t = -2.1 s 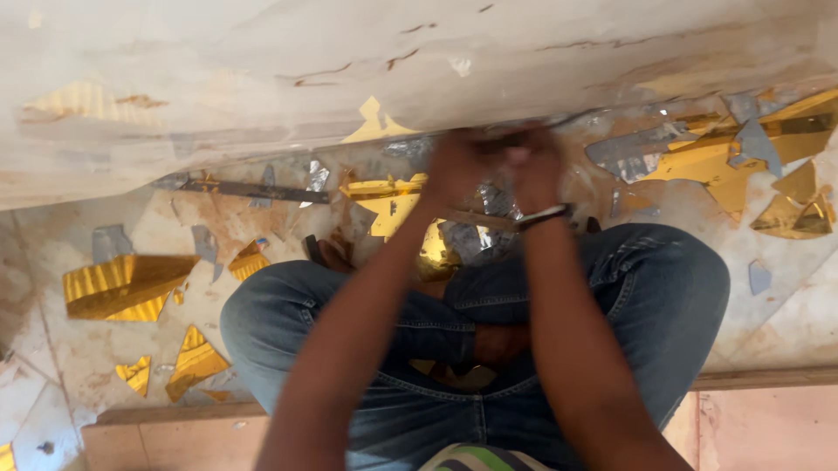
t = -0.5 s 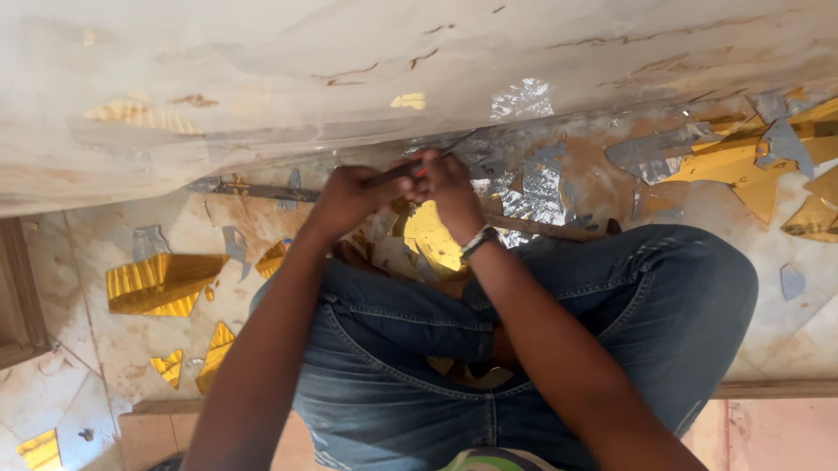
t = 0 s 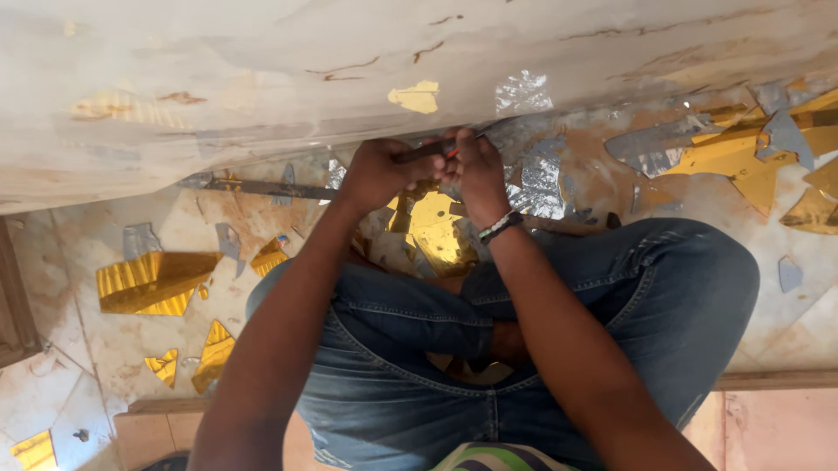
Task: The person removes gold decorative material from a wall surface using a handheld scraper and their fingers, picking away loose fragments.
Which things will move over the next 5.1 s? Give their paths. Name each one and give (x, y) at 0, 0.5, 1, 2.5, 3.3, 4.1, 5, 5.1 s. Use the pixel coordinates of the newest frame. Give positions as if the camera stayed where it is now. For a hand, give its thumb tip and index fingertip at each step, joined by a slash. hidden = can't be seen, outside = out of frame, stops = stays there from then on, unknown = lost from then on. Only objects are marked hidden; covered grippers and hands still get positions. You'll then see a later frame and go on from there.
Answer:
dark-handled chisel scraper: (454, 144) (475, 144) (465, 140) (475, 137) (419, 162) (471, 138) (491, 140) (480, 143)
left hand: (434, 167)/(413, 182) (460, 162)/(439, 177) (439, 164)/(418, 175) (464, 152)/(445, 150) (414, 170)/(396, 185) (469, 150)/(452, 147) (477, 156)/(450, 178) (465, 158)/(441, 179)
right hand: (460, 131)/(440, 145) (483, 129)/(467, 140) (455, 137)/(442, 146) (479, 127)/(466, 146) (429, 147)/(416, 156) (468, 140)/(471, 134) (501, 121)/(480, 134) (488, 128)/(468, 140)

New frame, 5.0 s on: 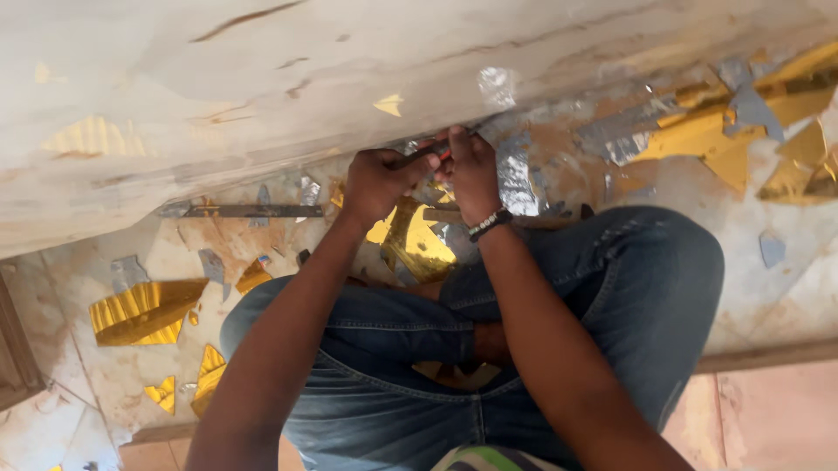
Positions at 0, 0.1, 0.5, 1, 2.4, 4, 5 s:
dark-handled chisel scraper: (448, 145) (438, 148) (477, 132) (417, 153) (489, 132) (467, 134) (533, 121)
left hand: (433, 163)/(411, 185) (421, 166)/(402, 187) (448, 141)/(435, 141) (409, 165)/(403, 179) (476, 133)/(454, 158) (441, 141)/(436, 134) (518, 129)/(509, 118)
right hand: (456, 125)/(439, 140) (444, 133)/(428, 146) (467, 130)/(461, 135) (429, 139)/(413, 151) (501, 119)/(481, 133) (476, 123)/(466, 128) (549, 106)/(532, 104)

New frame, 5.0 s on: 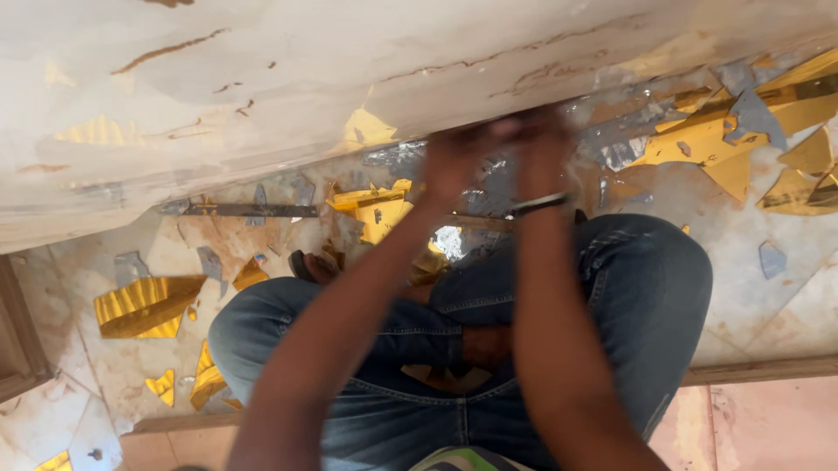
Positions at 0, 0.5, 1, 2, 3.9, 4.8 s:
dark-handled chisel scraper: (521, 123) (424, 145) (441, 143) (458, 141) (480, 134) (430, 149)
left hand: (502, 132)/(496, 120) (392, 162)/(392, 166) (414, 154)/(413, 153) (430, 153)/(425, 161) (452, 157)/(454, 150) (389, 163)/(389, 167)
right hand: (538, 107)/(521, 104) (436, 143)/(422, 145) (446, 141)/(443, 133) (469, 121)/(458, 126) (461, 150)/(460, 135) (434, 132)/(419, 141)

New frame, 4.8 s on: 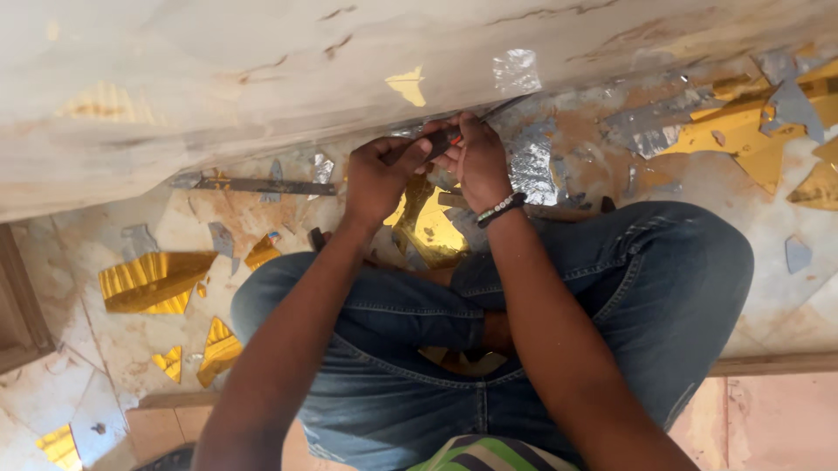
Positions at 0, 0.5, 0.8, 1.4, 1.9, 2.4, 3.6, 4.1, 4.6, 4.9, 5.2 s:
dark-handled chisel scraper: (461, 131) (548, 104) (474, 123) (451, 128) (632, 81) (445, 130) (420, 143) (412, 136) (450, 129) (456, 124) (588, 89)
left hand: (421, 144)/(417, 149) (526, 124)/(528, 115) (448, 135)/(440, 126) (415, 149)/(409, 156) (587, 111)/(572, 95) (408, 156)/(405, 152) (395, 145)/(393, 148) (381, 146)/(380, 156) (424, 130)/(420, 137) (424, 129)/(423, 132) (551, 111)/(535, 101)
right hand: (466, 113)/(449, 123) (510, 125)/(514, 113) (447, 143)/(451, 120) (459, 114)/(442, 123) (609, 84)/(601, 70) (439, 132)/(431, 127) (416, 131)/(420, 125) (425, 120)/(412, 126) (463, 109)/(446, 122) (439, 136)/(445, 122) (575, 81)/(560, 83)

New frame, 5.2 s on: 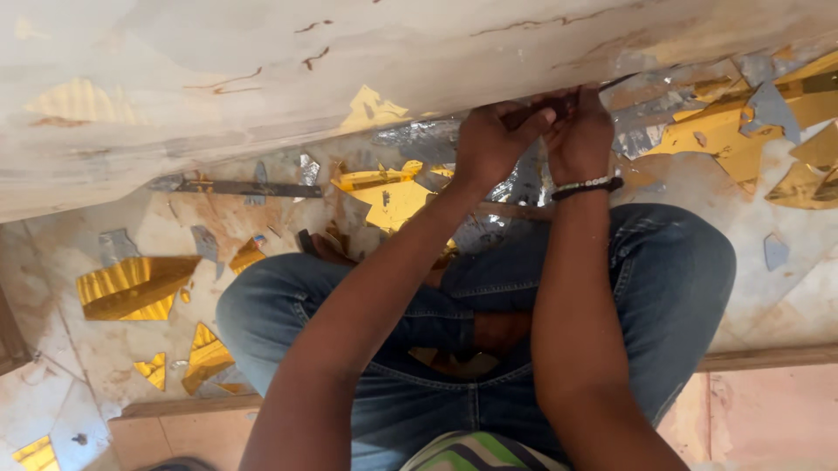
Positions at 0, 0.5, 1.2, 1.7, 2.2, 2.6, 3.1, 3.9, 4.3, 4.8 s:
dark-handled chisel scraper: (576, 98) (465, 129) (538, 119) (415, 146) (496, 121) (586, 95) (730, 247) (481, 227) (468, 200) (467, 192)
left hand: (540, 120)/(524, 110) (423, 144)/(418, 148) (509, 125)/(507, 115) (397, 156)/(395, 155) (475, 133)/(467, 123) (557, 117)/(545, 107) (692, 236)/(674, 219) (476, 188)/(470, 196) (435, 163)/(444, 173) (443, 179)/(428, 161)
right hand: (563, 90)/(549, 91) (456, 122)/(450, 120) (524, 122)/(513, 114) (415, 154)/(426, 132) (479, 127)/(492, 102) (563, 101)/(565, 89) (620, 180)/(602, 181) (466, 244)/(462, 233) (477, 238)/(473, 219) (482, 229)/(484, 200)

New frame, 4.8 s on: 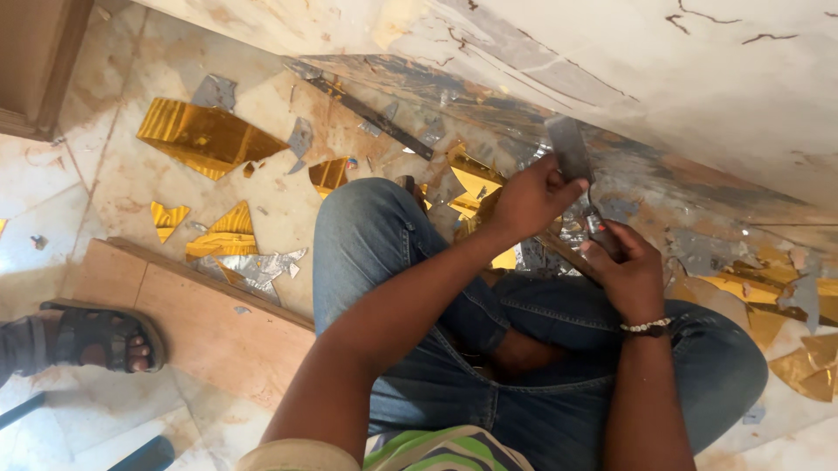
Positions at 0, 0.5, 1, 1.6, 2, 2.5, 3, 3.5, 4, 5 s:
dark-handled chisel scraper: (589, 209) (591, 209) (628, 202) (638, 204) (618, 182) (670, 207) (634, 190) (644, 190) (655, 196) (682, 198)
left hand: (582, 187)/(567, 169) (563, 205)/(555, 154) (612, 221)/(601, 183) (627, 230)/(613, 174) (627, 225)/(617, 181) (617, 227)/(603, 214) (606, 233)/(591, 221) (616, 254)/(603, 235) (597, 273)/(582, 242) (584, 272)/(566, 238)
right hand: (584, 245)/(596, 224) (584, 243)/(598, 222) (676, 247)/(674, 223) (683, 252)/(676, 220) (658, 215)/(653, 196) (723, 239)/(714, 222) (671, 207)/(665, 198) (683, 208)/(674, 195) (692, 217)/(686, 202) (739, 234)/(733, 223)

